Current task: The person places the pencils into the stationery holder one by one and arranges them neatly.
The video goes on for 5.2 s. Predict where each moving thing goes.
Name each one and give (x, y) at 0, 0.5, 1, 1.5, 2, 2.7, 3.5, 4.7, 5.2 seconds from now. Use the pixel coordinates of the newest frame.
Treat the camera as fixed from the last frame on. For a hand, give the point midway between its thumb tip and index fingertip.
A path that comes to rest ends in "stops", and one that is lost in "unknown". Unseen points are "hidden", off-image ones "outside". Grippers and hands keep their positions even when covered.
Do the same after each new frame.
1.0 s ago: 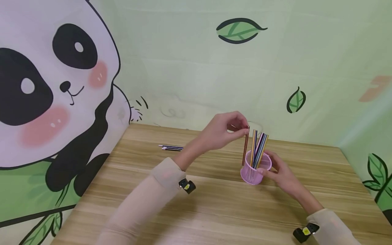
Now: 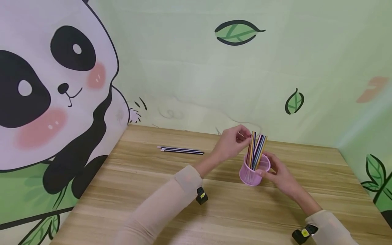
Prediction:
black striped pencil: (183, 152) (183, 152) (183, 152) (184, 162) (215, 159) (252, 152) (251, 154) hidden hidden
dark blue striped pencil: (183, 150) (183, 150) (183, 150) (183, 150) (183, 150) (183, 150) (183, 150) (214, 162) (254, 142)
left hand: (244, 137) (227, 150) (196, 152) (194, 157) (220, 145) (248, 135) (213, 146) (221, 148) (248, 124)

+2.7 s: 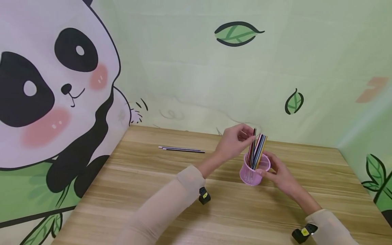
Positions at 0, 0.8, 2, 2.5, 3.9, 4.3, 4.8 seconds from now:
dark blue striped pencil: (184, 150) (184, 150) (215, 162) (254, 141) (247, 153) stops
dark blue striped pencil: (179, 148) (179, 148) (179, 148) (179, 148) (179, 148) (179, 148) (190, 158)
left hand: (248, 135) (214, 146) (222, 148) (248, 124) (211, 146) (195, 150) (202, 152)

